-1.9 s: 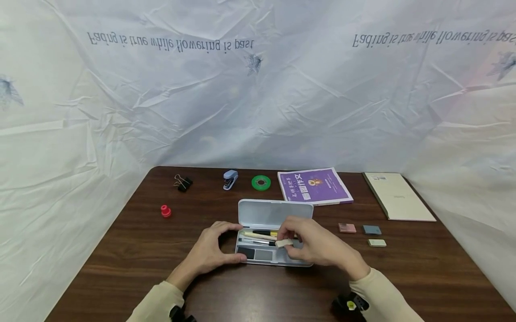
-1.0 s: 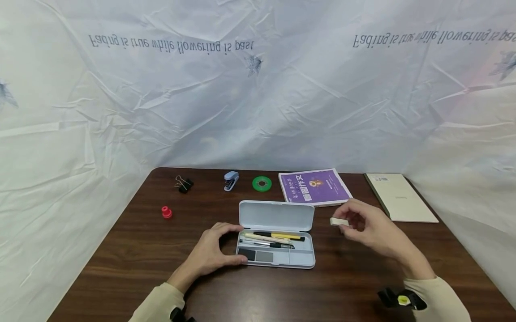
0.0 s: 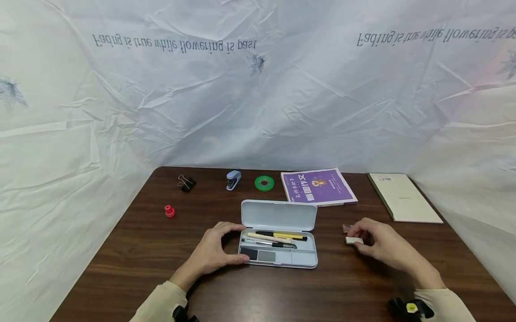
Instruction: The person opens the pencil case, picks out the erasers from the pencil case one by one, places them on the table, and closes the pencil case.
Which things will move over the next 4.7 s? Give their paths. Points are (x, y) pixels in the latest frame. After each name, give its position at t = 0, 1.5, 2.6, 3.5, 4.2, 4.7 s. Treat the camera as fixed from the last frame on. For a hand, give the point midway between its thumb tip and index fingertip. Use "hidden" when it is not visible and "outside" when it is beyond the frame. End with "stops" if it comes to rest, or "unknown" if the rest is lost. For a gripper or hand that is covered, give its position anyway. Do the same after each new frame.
right hand: (355, 244) (323, 226) (276, 246) (269, 256) stops

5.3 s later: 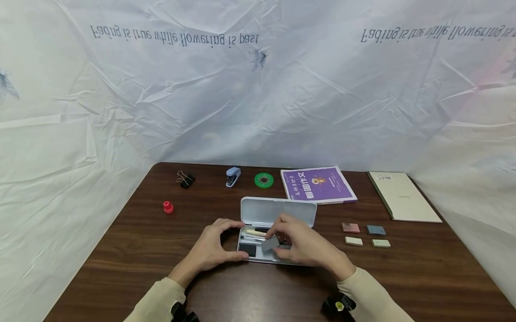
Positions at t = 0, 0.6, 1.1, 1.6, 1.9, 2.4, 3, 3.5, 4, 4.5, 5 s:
gray eraser: (270, 243) (305, 228) (356, 227) (384, 246) (388, 255) stops
right hand: (272, 248) (308, 233) (359, 231) (388, 249) (391, 258) (393, 260) (394, 255) (381, 237) (348, 225) (312, 221) (280, 221)

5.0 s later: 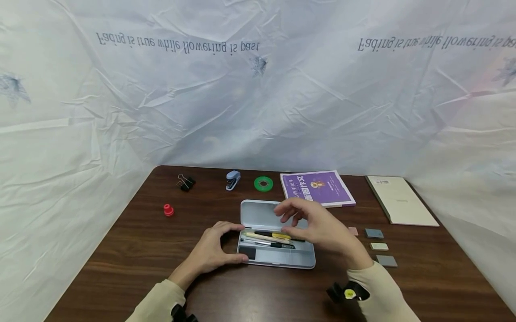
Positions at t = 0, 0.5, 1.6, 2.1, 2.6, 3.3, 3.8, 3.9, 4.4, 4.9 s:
black eraser: (248, 253) (248, 253) (248, 253) (247, 251) (246, 248) (248, 246) (254, 236) (256, 235) (280, 228) (321, 227)
right hand: (280, 223) (258, 241) (251, 252) (249, 250) (246, 253) (251, 249) (258, 239) (260, 238) (286, 232) (327, 230)

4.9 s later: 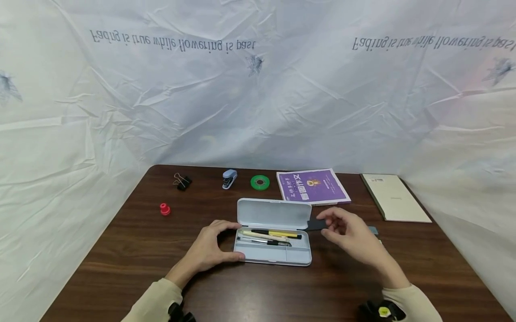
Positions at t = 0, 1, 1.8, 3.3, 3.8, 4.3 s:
black eraser: (317, 224) (351, 248) (352, 255) hidden hidden hidden
right hand: (323, 227) (358, 253) (360, 260) (314, 232) (311, 236) unknown

